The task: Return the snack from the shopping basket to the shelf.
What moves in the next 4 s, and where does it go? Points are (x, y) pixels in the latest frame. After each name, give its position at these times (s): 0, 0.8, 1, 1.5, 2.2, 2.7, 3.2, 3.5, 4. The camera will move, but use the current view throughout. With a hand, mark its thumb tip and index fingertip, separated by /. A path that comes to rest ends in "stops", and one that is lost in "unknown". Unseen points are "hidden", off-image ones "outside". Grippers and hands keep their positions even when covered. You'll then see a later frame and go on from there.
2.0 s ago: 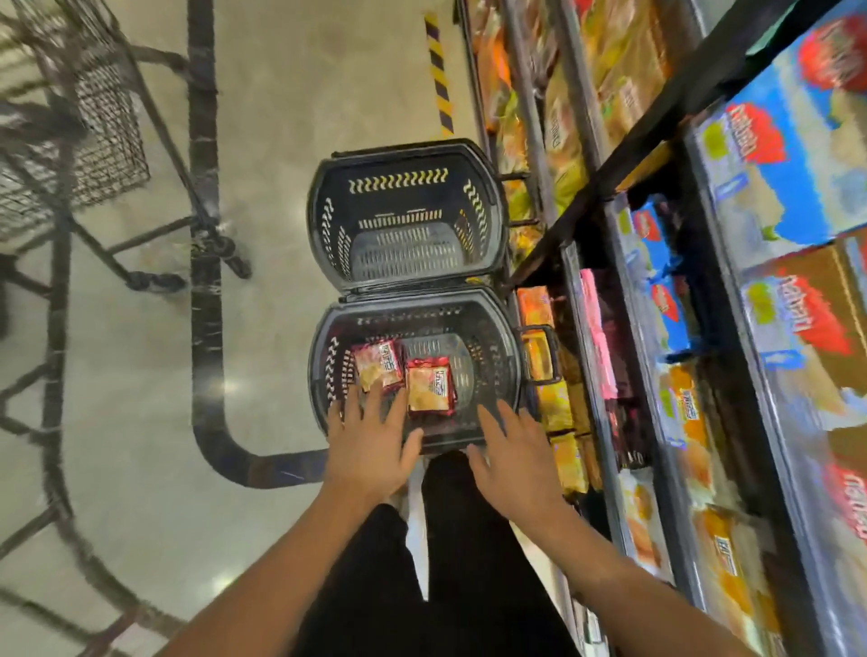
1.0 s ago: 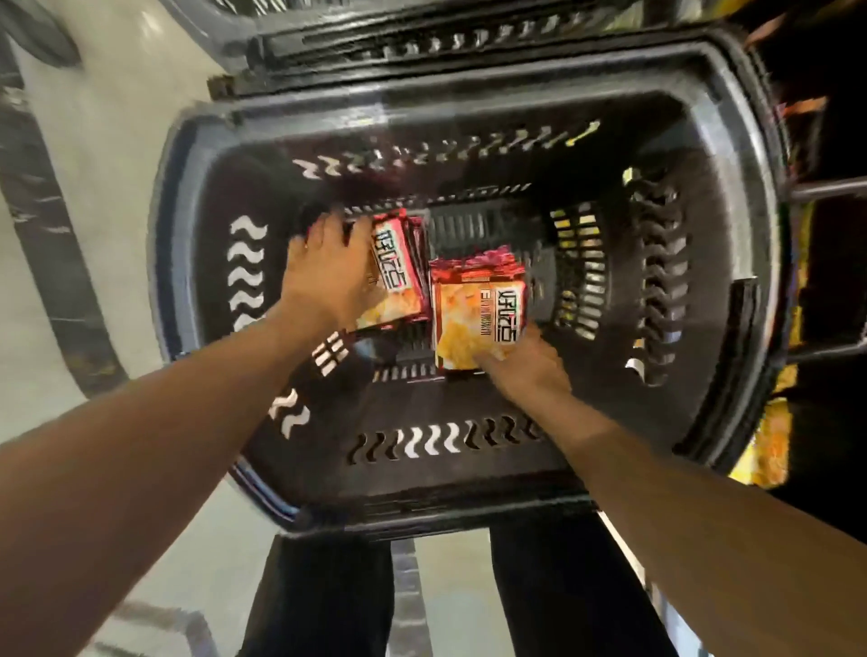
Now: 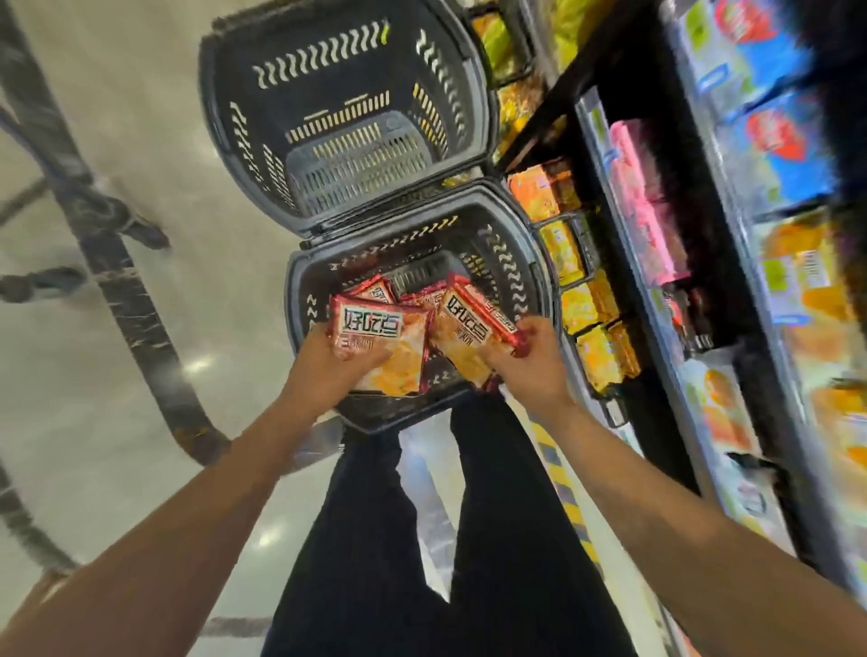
orange-red biscuit packet: (474, 332) outside outside outside hidden hidden hidden hidden hidden
dark red biscuit packet: (379, 345) (706, 615) outside outside hidden hidden hidden hidden hidden
left hand: (391, 353)/(372, 334) (666, 633)/(663, 538) outside outside unknown
right hand: (476, 348)/(511, 331) outside outside outside unknown

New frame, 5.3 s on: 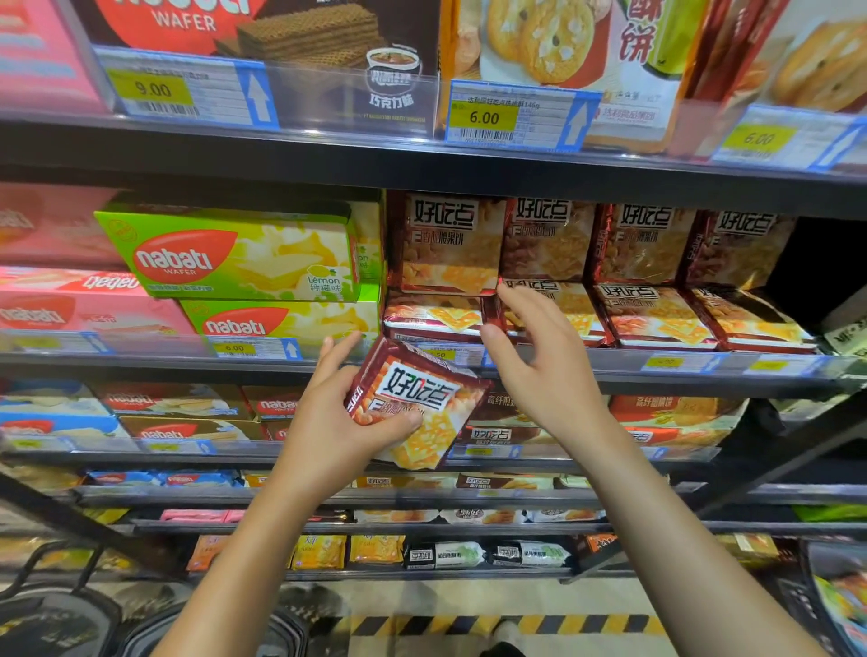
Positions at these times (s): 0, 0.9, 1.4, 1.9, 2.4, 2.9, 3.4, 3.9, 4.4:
dark red biscuit packet: (417, 402) (589, 280) (567, 257) (557, 254) stops
left hand: (424, 414)/(406, 388) (494, 377)/(466, 326) (490, 397)/(458, 339) (483, 397)/(458, 338) (486, 391)/(459, 340) (498, 336)/(448, 301) (496, 338)/(442, 306) (517, 345)/(466, 300) (514, 393)/(455, 341)
right hand: (487, 326)/(494, 288) (612, 295)/(648, 272) (611, 304)/(613, 293) (578, 301)/(587, 250) (568, 300)/(584, 274) (545, 298)/(560, 319) (549, 311)/(557, 300) (517, 305)/(519, 311) (530, 374)/(524, 319)

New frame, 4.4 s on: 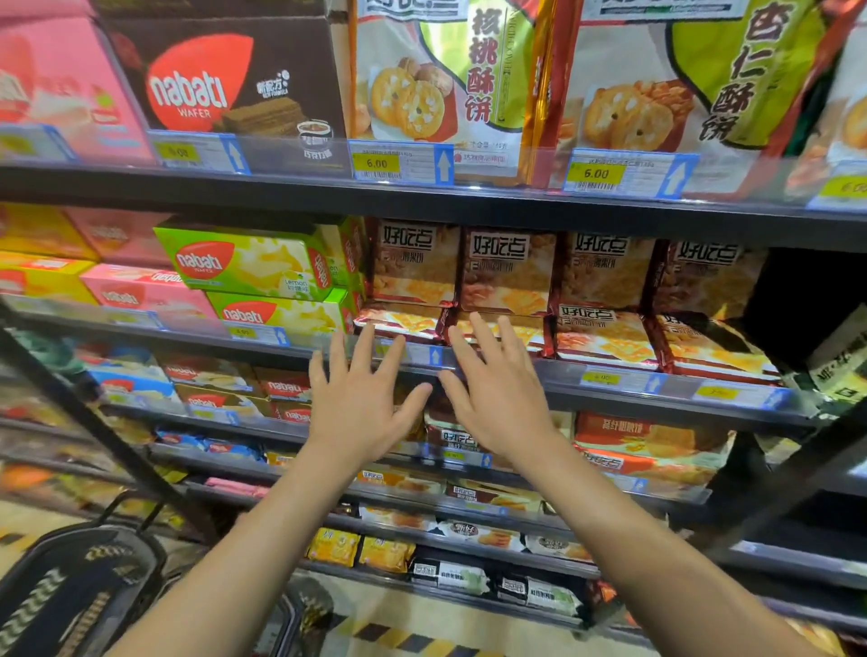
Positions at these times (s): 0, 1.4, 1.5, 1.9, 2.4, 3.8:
pink-edged biscuit packet: hidden outside outside outside outside (126, 647)
left hand: (427, 381)/(398, 339) outside outside outside outside outside
right hand: (444, 368)/(454, 324) outside outside outside outside (139, 641)/(153, 608)

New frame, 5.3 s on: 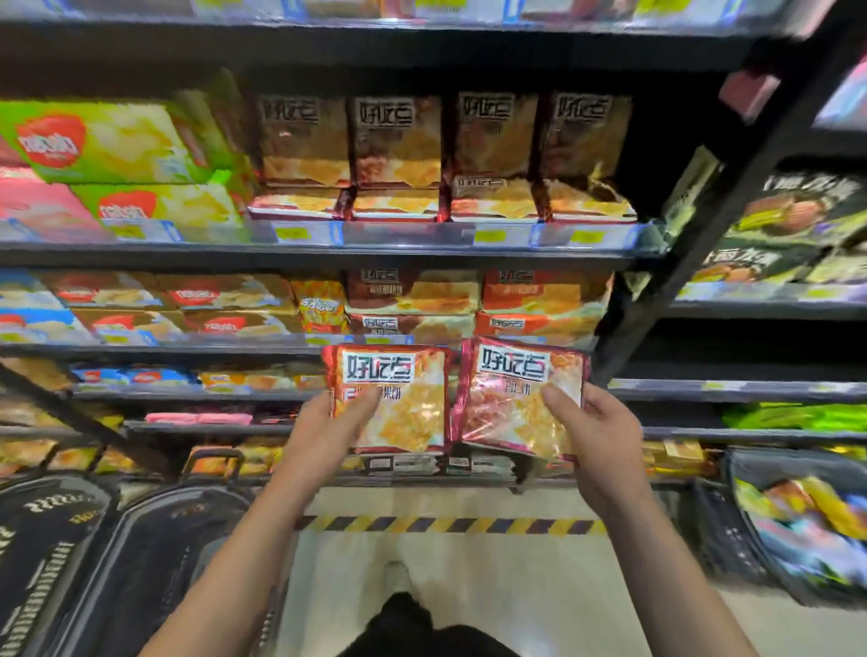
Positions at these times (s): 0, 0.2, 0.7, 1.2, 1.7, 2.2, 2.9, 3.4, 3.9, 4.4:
pink-edged biscuit packet: (522, 397) (540, 349) (527, 202) (509, 153) (500, 145) stops
orange biscuit packet: (387, 398) (411, 345) (398, 235) (403, 249) stops
left hand: (377, 383)/(382, 391) (400, 328)/(393, 320) (383, 216)/(388, 207) (382, 226)/(384, 217) (386, 225)/(392, 227) (384, 225)/(390, 230) (385, 229)/(385, 219) (385, 232)/(381, 229) (386, 235)/(382, 242) (383, 230)/(383, 235)
right hand: (544, 393)/(547, 387) (563, 340)/(567, 337) (553, 190)/(557, 203) (537, 165)/(553, 160) (510, 169)/(545, 156) (497, 170)/(533, 157) (469, 182)/(475, 187) (404, 169)/(394, 180) (368, 175)/(379, 186) (406, 168)/(402, 175)

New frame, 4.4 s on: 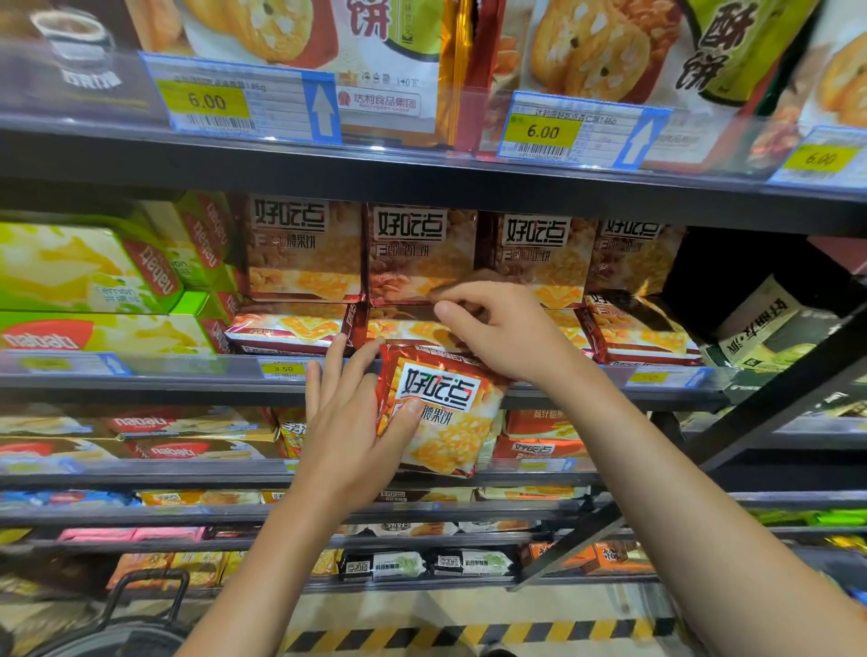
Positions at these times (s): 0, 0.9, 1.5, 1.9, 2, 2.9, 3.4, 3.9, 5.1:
orange biscuit packet: (439, 409) (577, 343) (656, 277) (658, 272) (651, 271) stops
left hand: (414, 389)/(403, 374) (550, 330)/(545, 311) (558, 347)/(515, 319) (561, 347)/(508, 337) (562, 346)/(510, 331) (556, 343)/(508, 326) (561, 345)/(511, 324) (599, 341)/(580, 302) (462, 327)/(423, 318)
right hand: (442, 303)/(432, 305) (600, 361)/(667, 301) (688, 311)/(717, 291) (687, 319)/(704, 293) (678, 310)/(702, 287) (619, 284)/(640, 296) (626, 294)/(652, 296) (623, 317)/(623, 292) (513, 334)/(512, 314)

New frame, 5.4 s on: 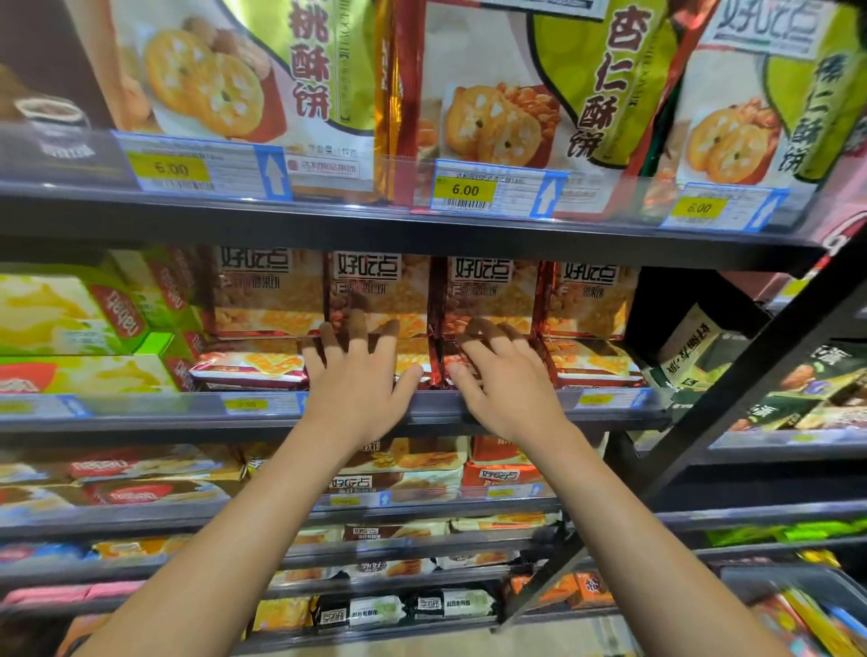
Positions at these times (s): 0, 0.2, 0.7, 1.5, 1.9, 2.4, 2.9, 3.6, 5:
left hand: (417, 362)/(391, 335) (413, 368)/(390, 335) (397, 463)/(376, 424) outside outside outside outside outside outside
right hand: (458, 361)/(464, 347) (452, 377)/(461, 350) (431, 468)/(432, 411) outside outside outside outside outside outside

